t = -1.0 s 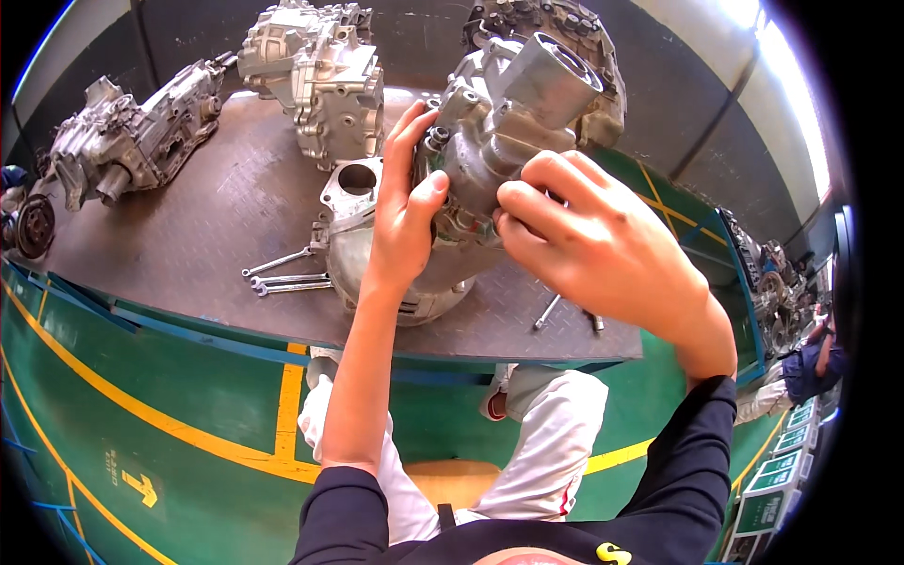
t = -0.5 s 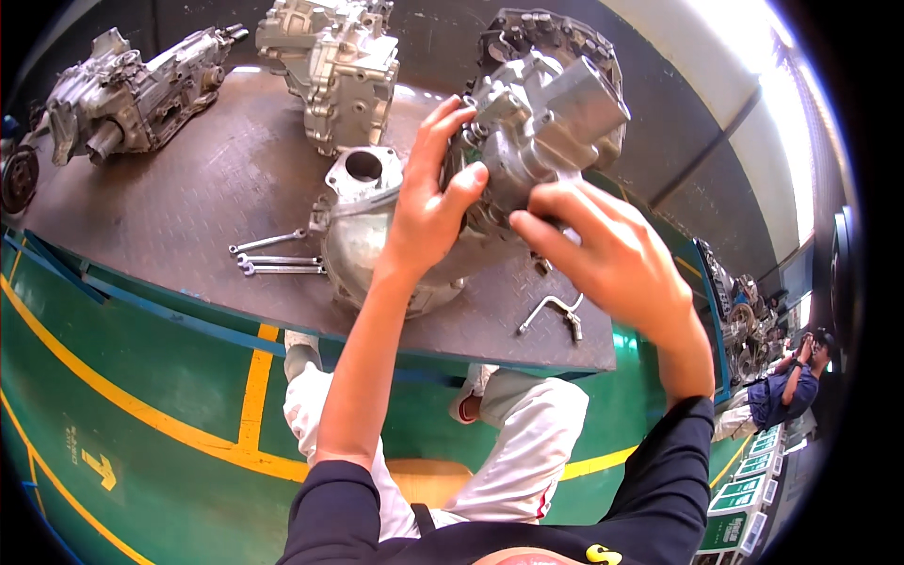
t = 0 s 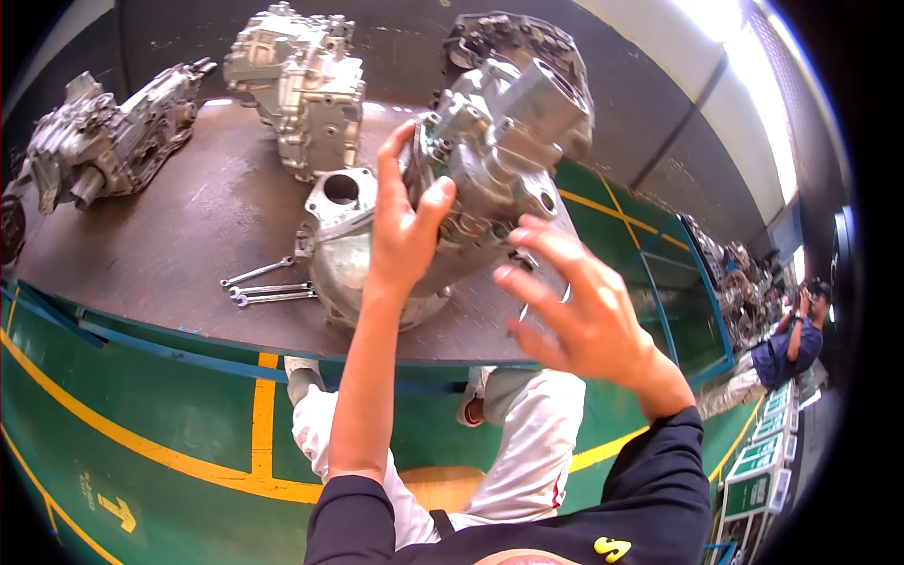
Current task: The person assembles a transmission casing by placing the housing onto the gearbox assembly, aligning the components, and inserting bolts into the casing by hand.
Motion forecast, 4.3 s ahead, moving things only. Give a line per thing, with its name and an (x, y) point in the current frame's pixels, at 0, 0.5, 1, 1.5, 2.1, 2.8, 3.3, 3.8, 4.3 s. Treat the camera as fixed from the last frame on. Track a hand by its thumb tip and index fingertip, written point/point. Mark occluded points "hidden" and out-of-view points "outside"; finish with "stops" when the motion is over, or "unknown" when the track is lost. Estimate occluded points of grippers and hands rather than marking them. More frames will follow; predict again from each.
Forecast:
small dark metal bolt: hidden hidden hidden (641, 170) (438, 96) (443, 96) hidden hidden hidden
left hand: (444, 183)/(421, 125) (441, 169)/(426, 120) (455, 186)/(438, 127) (445, 185)/(427, 130) (444, 185)/(422, 130) (440, 188)/(420, 140) (431, 186)/(421, 138) (421, 189)/(416, 144) (422, 198)/(413, 149)
right hand: (522, 318)/(514, 280) (560, 288)/(560, 280) (517, 240)/(516, 231) (666, 146)/(666, 131) (457, 97)/(465, 81) (458, 91)/(462, 79) (458, 102)/(452, 94) (441, 84)/(446, 71) (574, 263)/(577, 258)

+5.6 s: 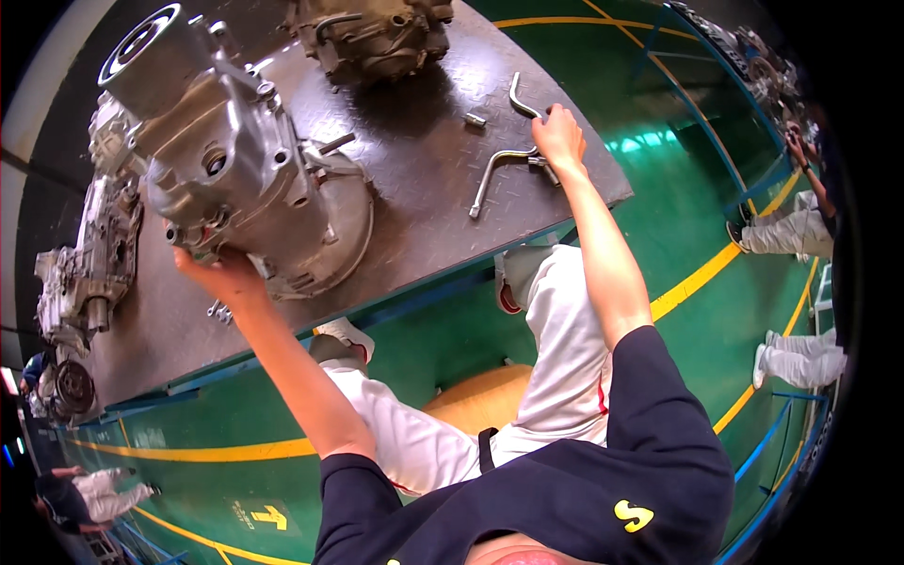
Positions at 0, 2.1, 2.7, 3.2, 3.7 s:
left hand: (172, 242)/(181, 212) (204, 256)/(186, 228) (398, 272)/(378, 247) (433, 221)/(420, 209) (406, 205)/(402, 196)
right hand: (539, 118)/(552, 113) (554, 157)/(544, 138) (494, 134)/(499, 130) (419, 180)/(420, 174) (397, 195)/(402, 182)

